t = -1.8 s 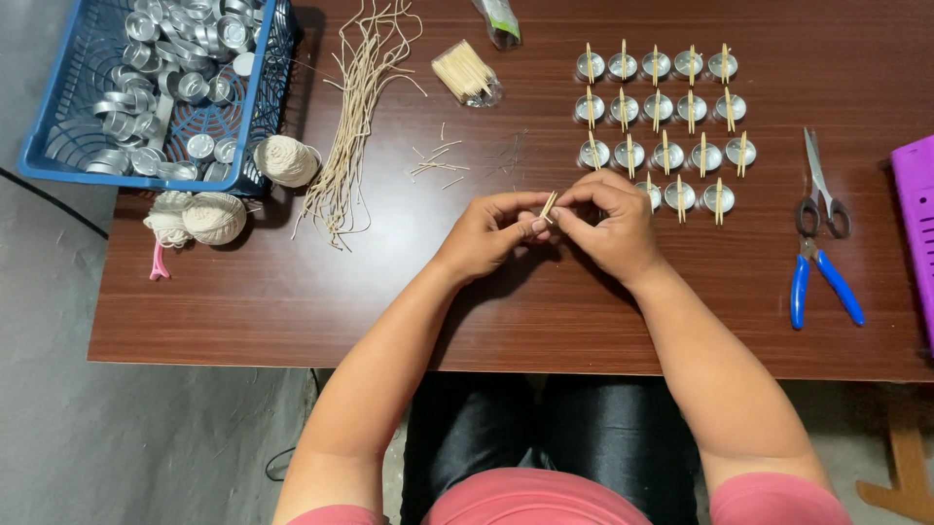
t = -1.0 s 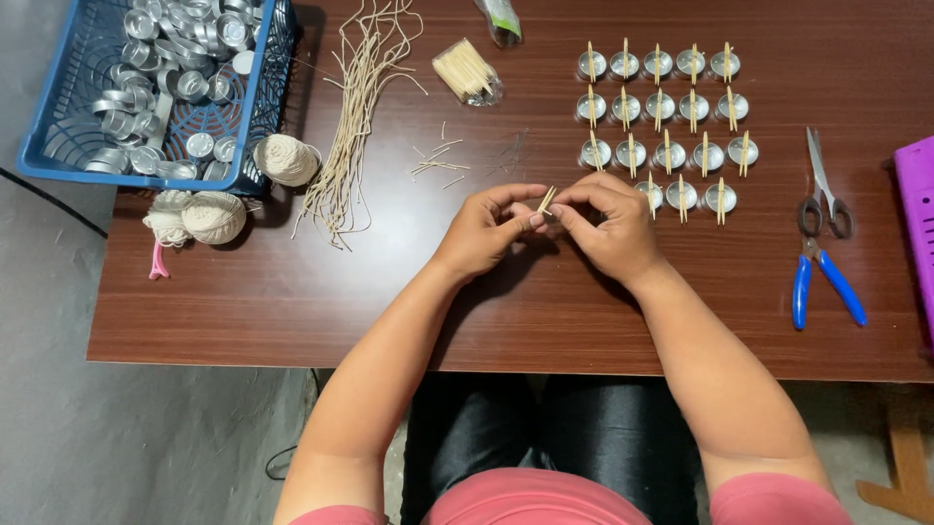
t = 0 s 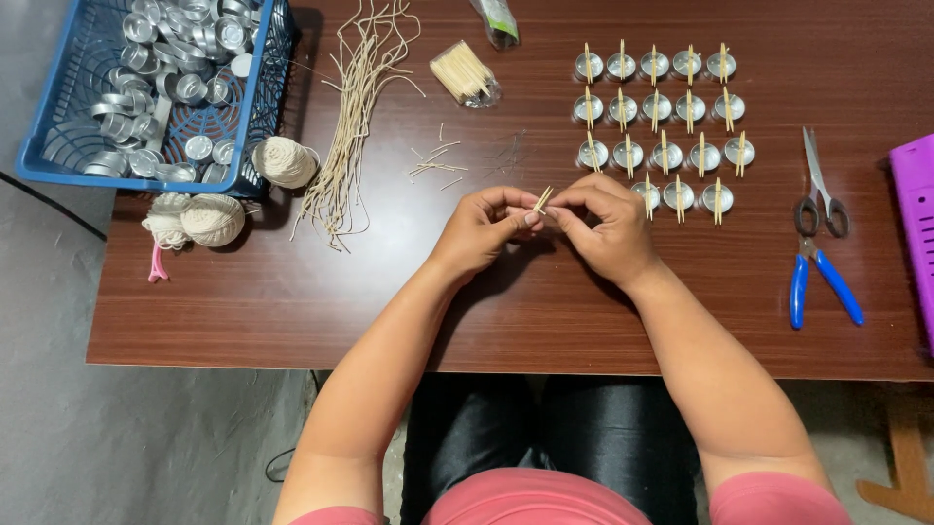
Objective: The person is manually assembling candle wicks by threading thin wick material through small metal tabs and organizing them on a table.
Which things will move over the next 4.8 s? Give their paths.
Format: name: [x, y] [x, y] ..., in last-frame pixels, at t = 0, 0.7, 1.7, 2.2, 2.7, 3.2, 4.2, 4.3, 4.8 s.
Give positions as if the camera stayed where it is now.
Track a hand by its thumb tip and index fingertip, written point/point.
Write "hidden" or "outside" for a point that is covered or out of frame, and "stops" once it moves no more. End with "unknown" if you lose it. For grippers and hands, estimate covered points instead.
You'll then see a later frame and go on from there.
wooden stick wick holder with short wick: [539, 206] [539, 206] [540, 217] [540, 222] [538, 220] [546, 225] [549, 213] [545, 209] [542, 205]
left hand: [538, 213]/[539, 200] [538, 213]/[537, 205] [540, 220]/[539, 211] [540, 226]/[545, 219] [538, 221]/[543, 209] [543, 227]/[548, 218] [538, 211]/[545, 200] stops
right hand: [551, 207]/[550, 204] [559, 203]/[555, 210] [553, 208]/[543, 218] [550, 212]/[540, 224] [549, 212]/[542, 221] [553, 216]/[546, 218] [553, 210]/[550, 207] [547, 215]/[547, 209] [553, 205]/[554, 205]

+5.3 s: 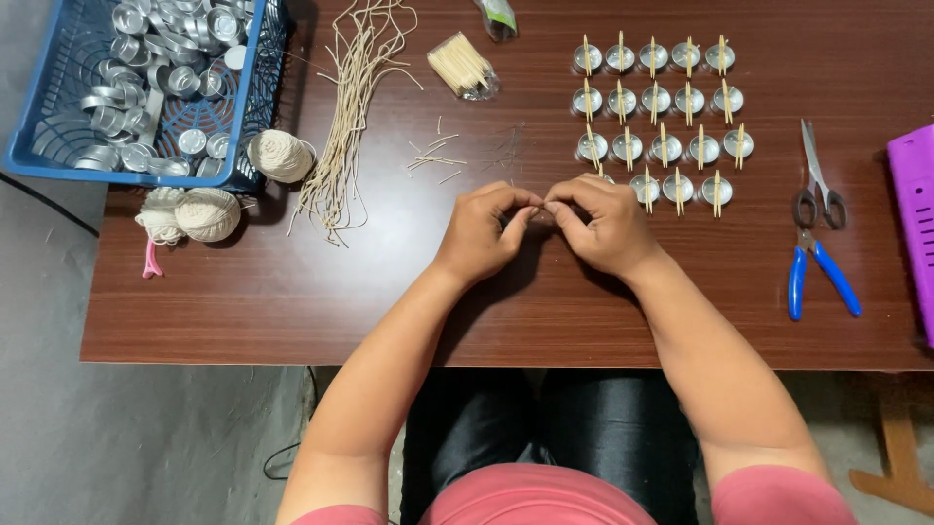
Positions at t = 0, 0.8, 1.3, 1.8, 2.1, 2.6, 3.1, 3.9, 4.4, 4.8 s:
wooden stick wick holder with short wick: [541, 206] [568, 226] [559, 218] [555, 212] [557, 212] [550, 201] [545, 217] [539, 221] [542, 225] [546, 228]
left hand: [532, 208]/[539, 202] [555, 234]/[568, 235] [553, 227]/[560, 225] [543, 215]/[553, 215] [549, 222]/[554, 218] [533, 204]/[536, 193] [536, 215]/[537, 205] [534, 219]/[534, 210] [539, 225]/[536, 212] [541, 232]/[543, 221]
right hand: [549, 203]/[544, 203] [573, 223]/[570, 232] [583, 197]/[574, 187] [562, 204]/[553, 213] [564, 198]/[560, 227] [579, 181]/[564, 183] [547, 219]/[542, 209] [544, 221]/[544, 221] [547, 220]/[544, 222] [552, 224]/[551, 223]

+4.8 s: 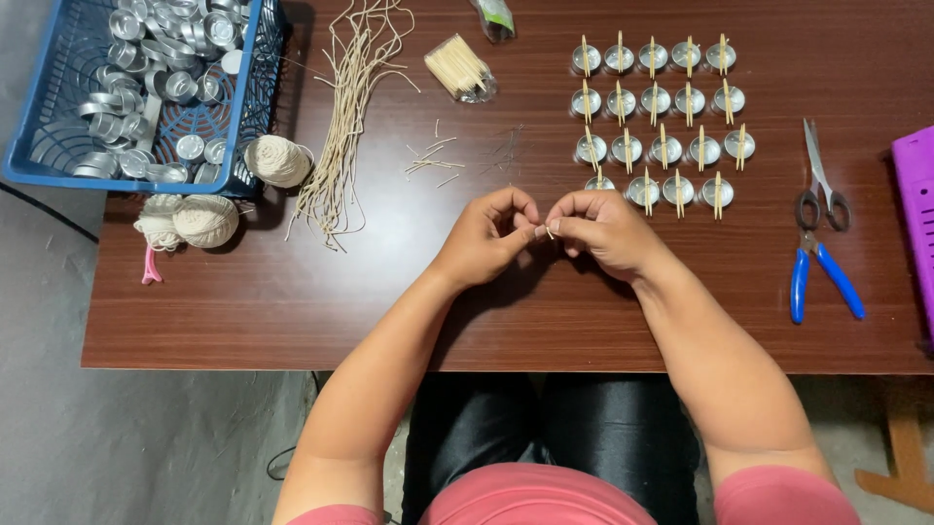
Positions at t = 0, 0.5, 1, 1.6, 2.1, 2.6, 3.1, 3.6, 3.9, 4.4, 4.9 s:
wooden stick wick holder with short wick: [544, 229] [508, 181] [510, 179] [512, 177] [518, 187] [538, 211] [540, 219] [535, 207] [543, 214] stops
left hand: [539, 232]/[541, 221] [502, 185]/[494, 181] [503, 185]/[495, 183] [502, 182]/[500, 176] [508, 189]/[508, 185] [529, 210]/[527, 203] [534, 220]/[525, 211] [528, 204]/[517, 199] [533, 211]/[531, 208] [538, 226]/[539, 222] [538, 223]/[539, 221]
right hand: [550, 224]/[549, 224] [622, 161]/[619, 171] [628, 190]/[623, 222] [594, 189]/[590, 202] [601, 176]/[615, 210] [545, 216]/[542, 201] [541, 219]/[543, 215] [546, 209]/[537, 205] [542, 219]/[542, 220] [547, 215]/[546, 223] [550, 206]/[545, 217]

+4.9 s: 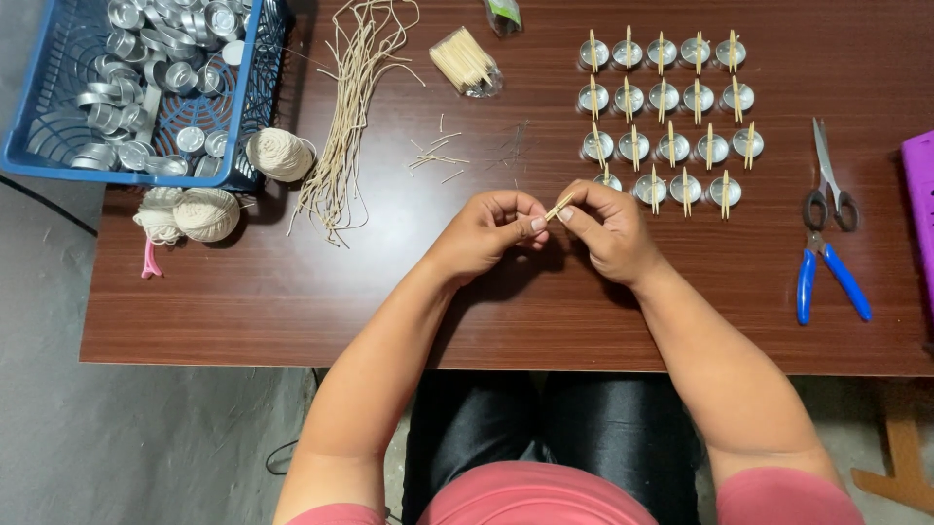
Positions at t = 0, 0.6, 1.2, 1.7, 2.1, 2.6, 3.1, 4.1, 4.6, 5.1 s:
wooden stick wick holder with short wick: [552, 213] [533, 180] [544, 190] [554, 208] [546, 211] stops
left hand: [545, 222]/[546, 219] [525, 194]/[529, 195] [538, 202]/[540, 202] [549, 219]/[550, 216] [545, 220]/[548, 214] [545, 220]/[549, 214] [544, 216]/[548, 211] [548, 206]/[553, 208] [546, 210]/[541, 187] [551, 213]/[544, 200]
right hand: [558, 205]/[552, 216] [590, 189]/[592, 220] [551, 203]/[559, 191] [570, 185]/[565, 181] [549, 198]/[547, 200] [548, 201]/[546, 205] [550, 202]/[546, 205] [556, 198]/[549, 195] [554, 200]/[551, 194] [554, 205]/[549, 205]

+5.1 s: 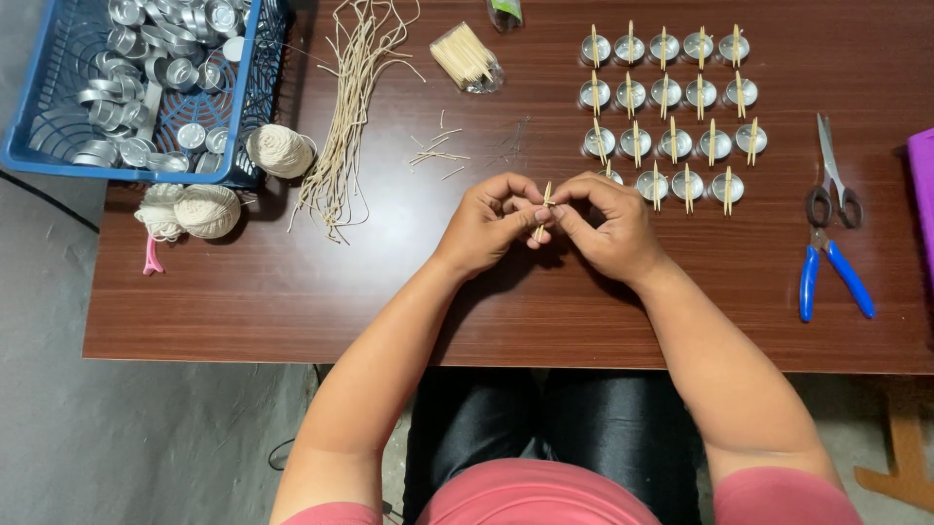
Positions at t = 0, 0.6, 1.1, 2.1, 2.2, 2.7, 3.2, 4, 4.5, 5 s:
left hand: [551, 210]/[545, 197] [546, 208]/[543, 193] [546, 211]/[542, 197] [543, 215]/[537, 194] [546, 219]/[541, 198] [549, 226]/[542, 209] [551, 230]/[553, 223] [552, 223]/[555, 216] [549, 218]/[555, 214] [543, 208]/[546, 207]
right hand: [555, 203]/[549, 202] [555, 197]/[551, 200] [556, 199]/[549, 202] [565, 188]/[558, 174] [564, 189]/[553, 184] [560, 200]/[561, 207] [559, 199]/[558, 207] [558, 203]/[557, 208] [565, 181]/[555, 187] [554, 201]/[553, 206]

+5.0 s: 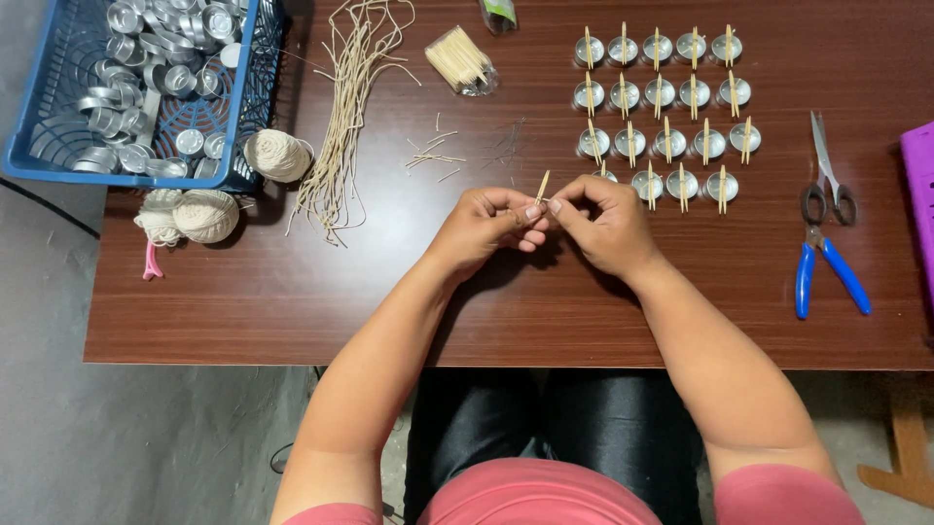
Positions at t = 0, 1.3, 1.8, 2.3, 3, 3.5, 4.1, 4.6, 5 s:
left hand: [539, 209]/[543, 208] [549, 218]/[551, 214] [534, 197]/[536, 195] [541, 195]/[542, 189] [315, 40]/[327, 43] [193, 118]/[175, 104] [186, 138]/[178, 127] unknown
right hand: [549, 201]/[549, 207] [555, 207]/[558, 209] [556, 192]/[554, 188] [530, 210]/[528, 214] stops

